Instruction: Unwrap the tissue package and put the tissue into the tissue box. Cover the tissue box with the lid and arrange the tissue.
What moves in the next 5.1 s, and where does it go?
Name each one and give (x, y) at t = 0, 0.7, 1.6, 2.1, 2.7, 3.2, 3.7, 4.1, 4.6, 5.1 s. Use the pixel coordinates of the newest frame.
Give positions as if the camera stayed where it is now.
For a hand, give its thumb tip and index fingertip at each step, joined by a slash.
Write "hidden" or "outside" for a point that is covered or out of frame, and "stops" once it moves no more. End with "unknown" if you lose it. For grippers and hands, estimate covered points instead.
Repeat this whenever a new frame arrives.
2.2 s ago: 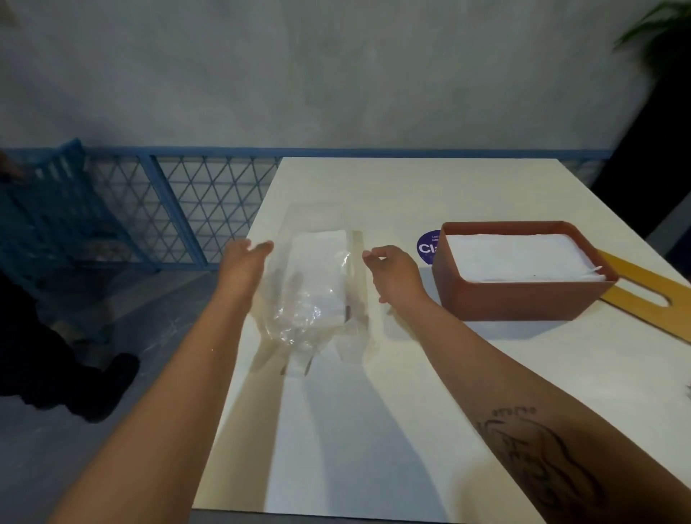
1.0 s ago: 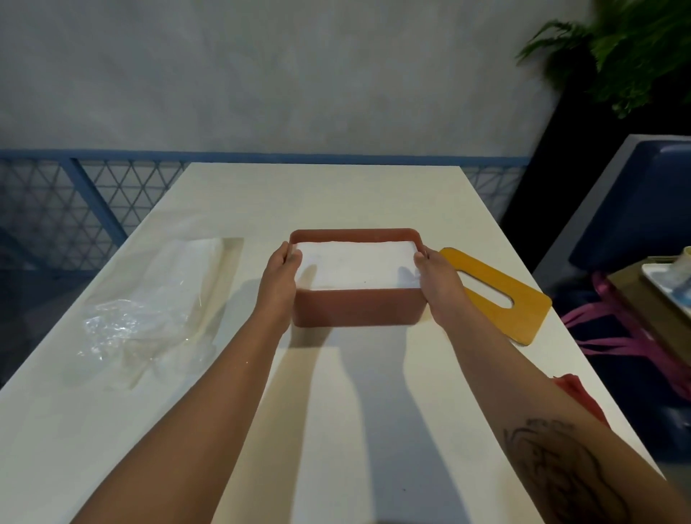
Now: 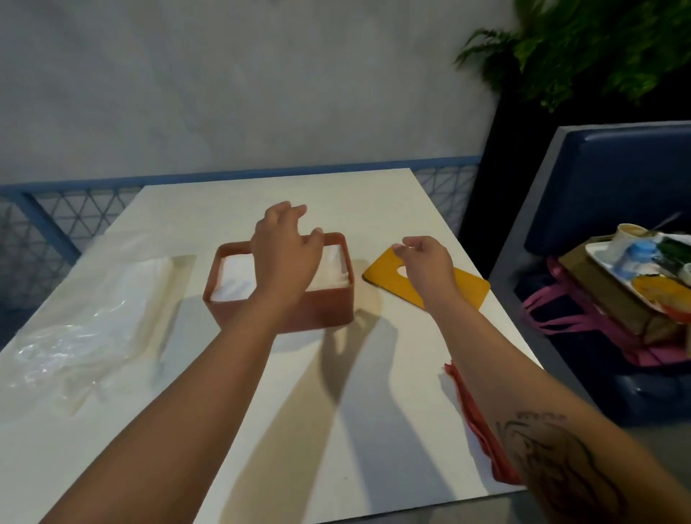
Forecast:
yellow slotted lid: (423, 281) (433, 283) (429, 284) (440, 281) (448, 237) (333, 234) (291, 247) (285, 256) stops
left hand: (316, 222)/(302, 203) (417, 265)/(400, 248) (409, 271)/(386, 263) (406, 265)/(381, 258) (412, 206)/(380, 197) (262, 209)/(244, 209) (204, 267)/(217, 268) (207, 249)/(224, 249) (224, 251)/(222, 243) (230, 252)/(223, 244)
right hand: (395, 243)/(403, 241) (456, 280)/(467, 270) (462, 290)/(481, 275) (483, 287)/(502, 255) (497, 251)/(531, 220) (390, 220)/(403, 199) (339, 224)/(341, 217) (334, 225)/(343, 217) (332, 226)/(340, 216) (331, 226)/(342, 207)

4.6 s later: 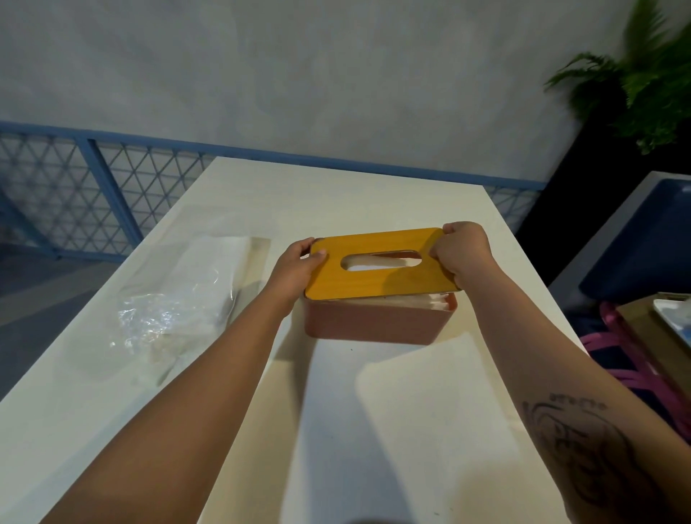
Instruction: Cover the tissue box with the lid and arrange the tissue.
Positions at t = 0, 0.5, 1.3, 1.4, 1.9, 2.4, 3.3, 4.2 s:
clear plastic tissue package: (181, 294) (181, 294) (181, 294) (181, 294) (181, 294) (181, 294) (181, 294) (194, 287)
reddish-brown tissue box: (377, 305) (378, 305) (378, 306) (377, 305) (375, 306) (373, 301) (389, 298) (389, 298)
left hand: (322, 247)/(315, 236) (328, 249)/(316, 237) (350, 257)/(320, 238) (352, 258)/(321, 238) (344, 258)/(316, 237) (347, 260)/(310, 242) (90, 298)/(100, 282) (139, 331)/(142, 317)
right hand: (442, 243)/(446, 232) (439, 242)/(449, 223) (430, 250)/(437, 240) (423, 250)/(436, 242) (426, 258)/(430, 272) (417, 260)/(429, 263) (242, 292)/(223, 280) (193, 319)/(192, 315)

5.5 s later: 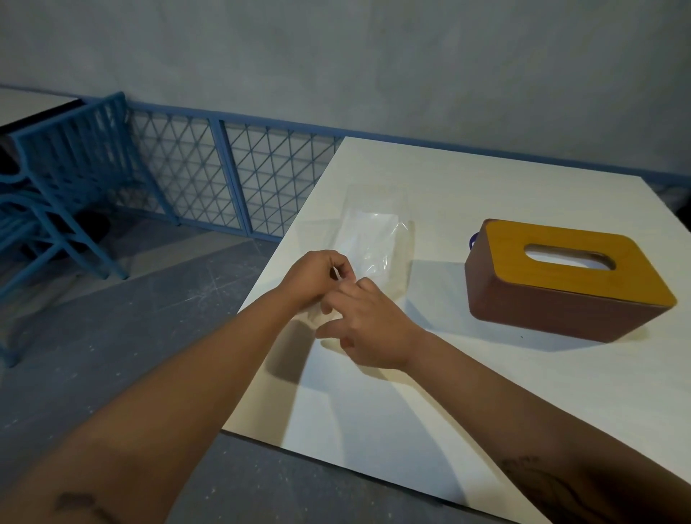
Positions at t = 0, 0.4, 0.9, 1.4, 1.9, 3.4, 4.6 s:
left hand: (338, 289)/(351, 287) (343, 288)/(352, 287) (344, 290)/(350, 286) (334, 292)/(341, 295) (349, 281)/(338, 277) (535, 236)/(541, 231) (523, 248)/(502, 216)
right hand: (345, 324)/(323, 336) (341, 326)/(331, 338) (348, 302)/(343, 315) (350, 275)/(356, 282) (355, 264)/(368, 272) (589, 222)/(587, 238) (562, 255)/(556, 247)

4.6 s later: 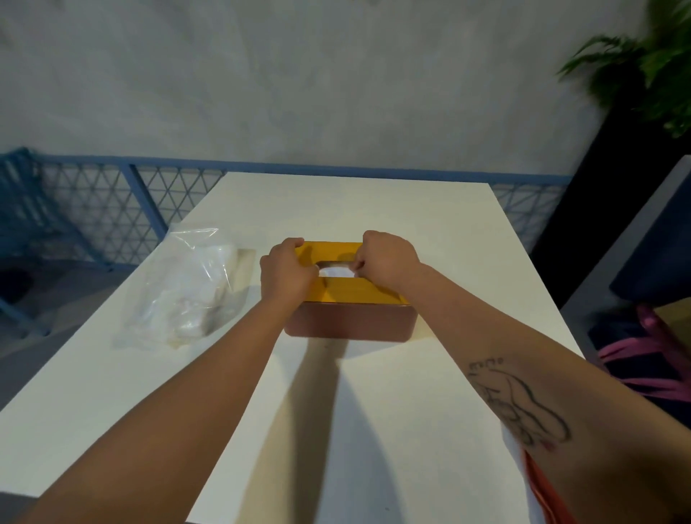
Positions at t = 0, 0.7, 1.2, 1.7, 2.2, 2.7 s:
white tissue stack: (338, 271) (338, 271) (325, 273) (332, 270) (343, 266) (351, 265)
left hand: (314, 265)/(300, 238) (315, 262)/(302, 238) (316, 262)/(302, 239) (311, 262)/(304, 238) (313, 254)/(314, 242) (307, 244)/(303, 234)
right hand: (353, 267)/(356, 260) (342, 268)/(343, 264) (329, 274)/(330, 269) (330, 265)/(335, 263) (357, 248)/(344, 246) (371, 230)/(367, 232)

